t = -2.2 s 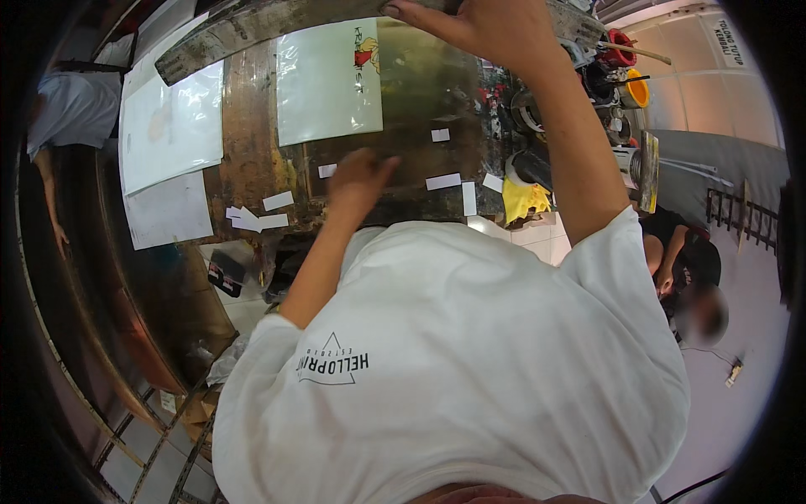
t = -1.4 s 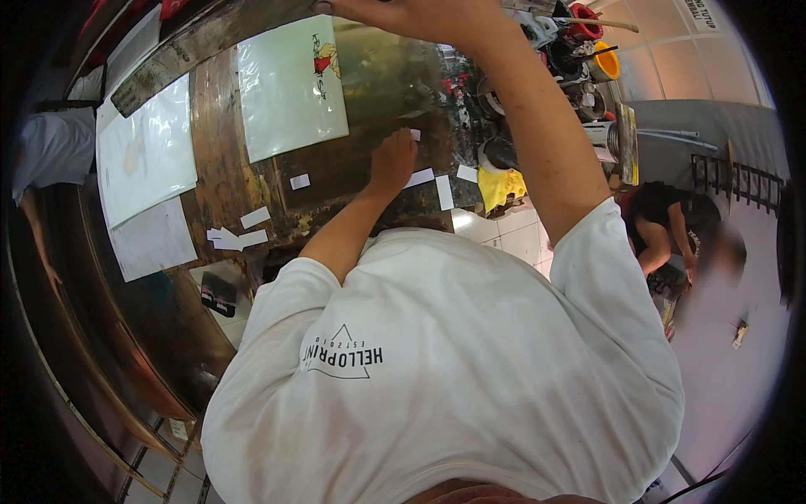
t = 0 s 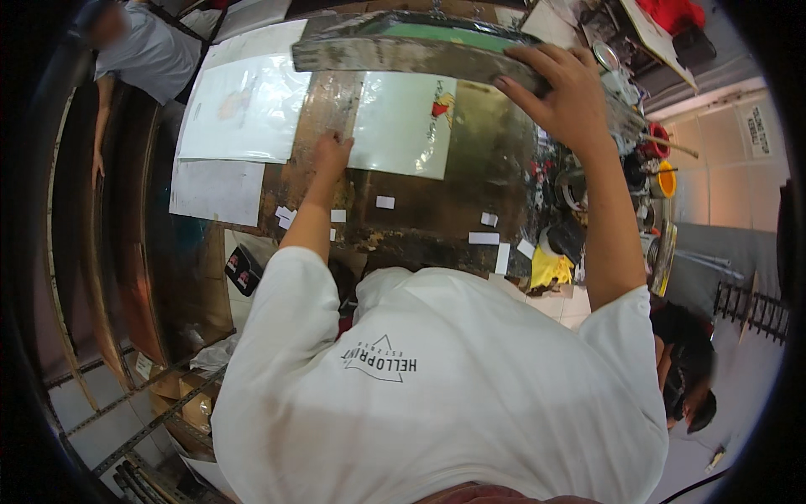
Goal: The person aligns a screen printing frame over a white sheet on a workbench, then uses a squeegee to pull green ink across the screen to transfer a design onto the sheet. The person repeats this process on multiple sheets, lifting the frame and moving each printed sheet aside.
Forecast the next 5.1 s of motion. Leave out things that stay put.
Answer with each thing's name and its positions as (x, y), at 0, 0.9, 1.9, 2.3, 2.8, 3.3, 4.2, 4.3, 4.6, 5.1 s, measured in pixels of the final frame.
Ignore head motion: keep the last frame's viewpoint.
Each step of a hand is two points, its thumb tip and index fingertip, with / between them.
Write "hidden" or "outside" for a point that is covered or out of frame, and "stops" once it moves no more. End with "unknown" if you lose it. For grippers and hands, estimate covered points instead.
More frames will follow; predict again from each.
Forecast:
screen printing frame with green mesh: (435, 44) (438, 39) (440, 43) (440, 50) (448, 112) (452, 118) stops
left hand: (352, 139)/(337, 136) (390, 110)/(371, 101) (387, 109)/(380, 107) (382, 109)/(373, 108) (369, 111)/(366, 110) (361, 113)/(361, 114) stops
right hand: (504, 82)/(516, 53) (530, 75)/(537, 42) (534, 86)/(545, 50) (530, 111)/(541, 77) (466, 225)/(471, 206) (462, 228)/(466, 211) (458, 231)/(461, 212) (458, 232)/(460, 213) (464, 229)/(464, 210) (466, 227)/(464, 206)

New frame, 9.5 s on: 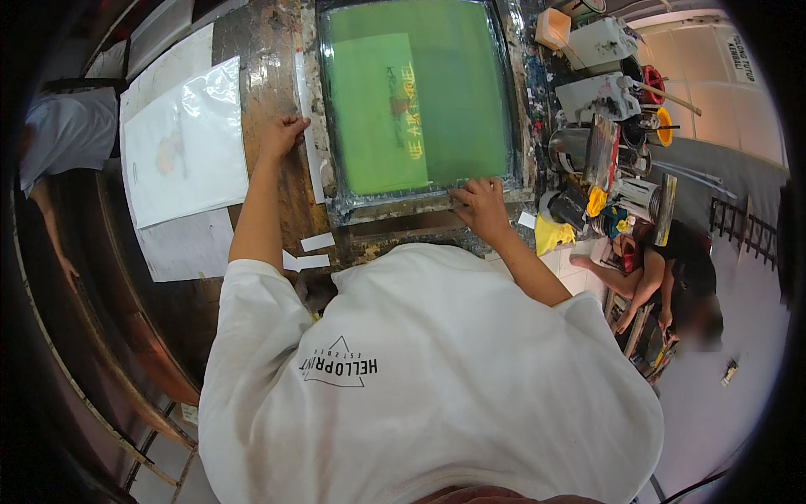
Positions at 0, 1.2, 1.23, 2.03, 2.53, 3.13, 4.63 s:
right hand: (460, 212)/(456, 197) (460, 213)/(453, 197) (460, 212)/(453, 196) (458, 211)/(452, 193) (448, 165)/(449, 143) (440, 90)/(396, 56) (459, 224)/(447, 202)

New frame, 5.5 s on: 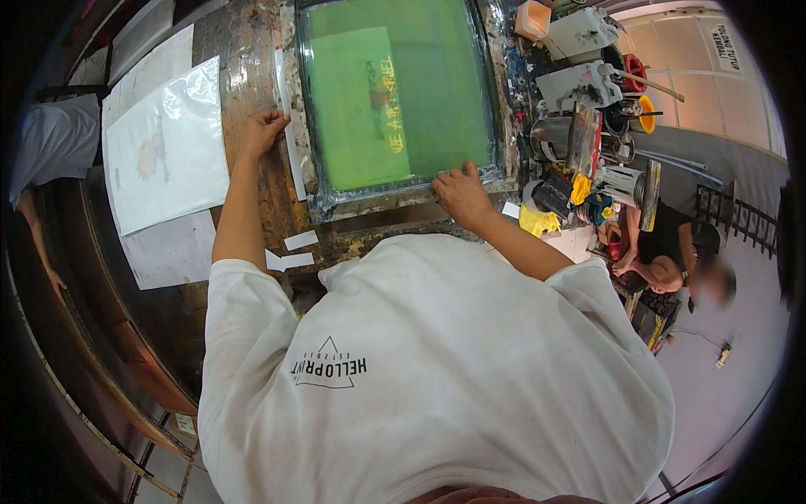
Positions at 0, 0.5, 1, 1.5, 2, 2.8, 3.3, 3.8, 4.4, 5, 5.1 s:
right hand: (444, 196)/(440, 188) (447, 195)/(440, 188) (448, 195)/(440, 189) (446, 195)/(439, 189) (446, 194)/(441, 190) (441, 199)/(436, 185) (430, 220)/(395, 177) (435, 205)/(393, 175) (433, 204)/(392, 175) (434, 201)/(389, 171) (429, 176)/(386, 141)

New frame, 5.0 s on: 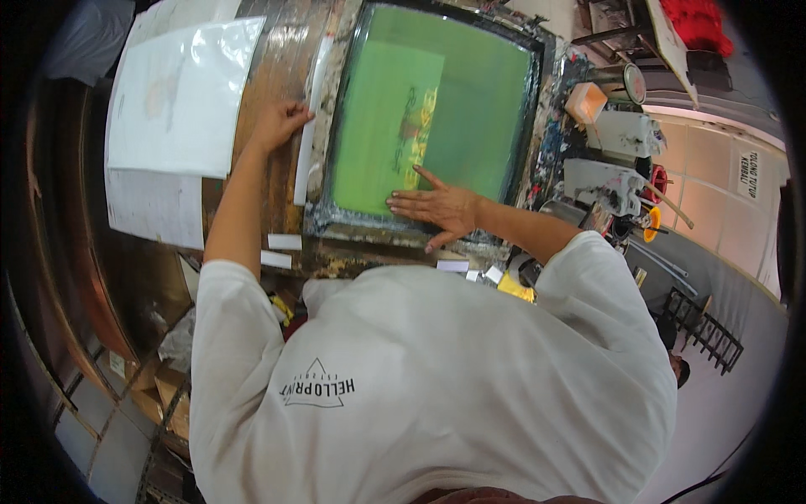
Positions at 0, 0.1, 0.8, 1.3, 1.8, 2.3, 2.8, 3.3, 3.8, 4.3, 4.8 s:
right hand: (427, 247)/(394, 202) (431, 222)/(402, 172) (452, 121)/(420, 76) (451, 120)/(420, 75) (448, 119)/(419, 78) (411, 245)/(416, 216) (424, 241)/(423, 228) (428, 242)/(423, 231) stops

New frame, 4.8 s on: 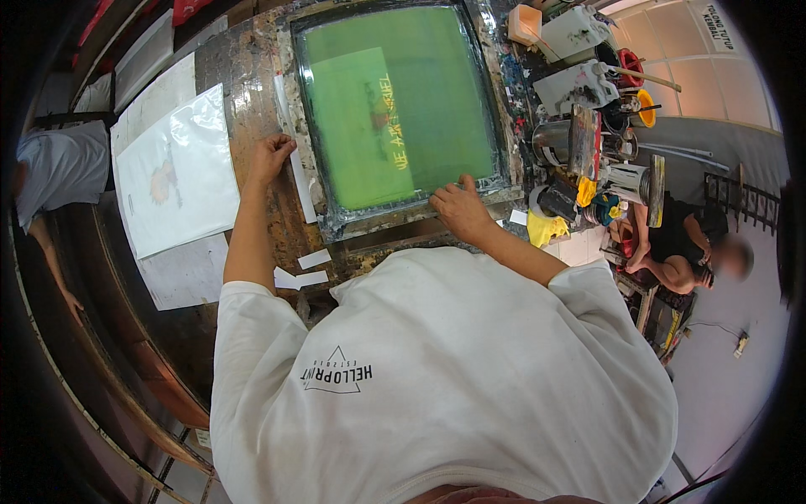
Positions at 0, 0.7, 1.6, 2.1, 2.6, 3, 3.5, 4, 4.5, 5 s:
right hand: (443, 214)/(437, 206) (444, 214)/(437, 205) (442, 211)/(437, 207) (441, 212)/(435, 204) (441, 211)/(435, 203) (444, 212)/(435, 206) (441, 215)/(436, 206) (441, 225)/(410, 192) unknown

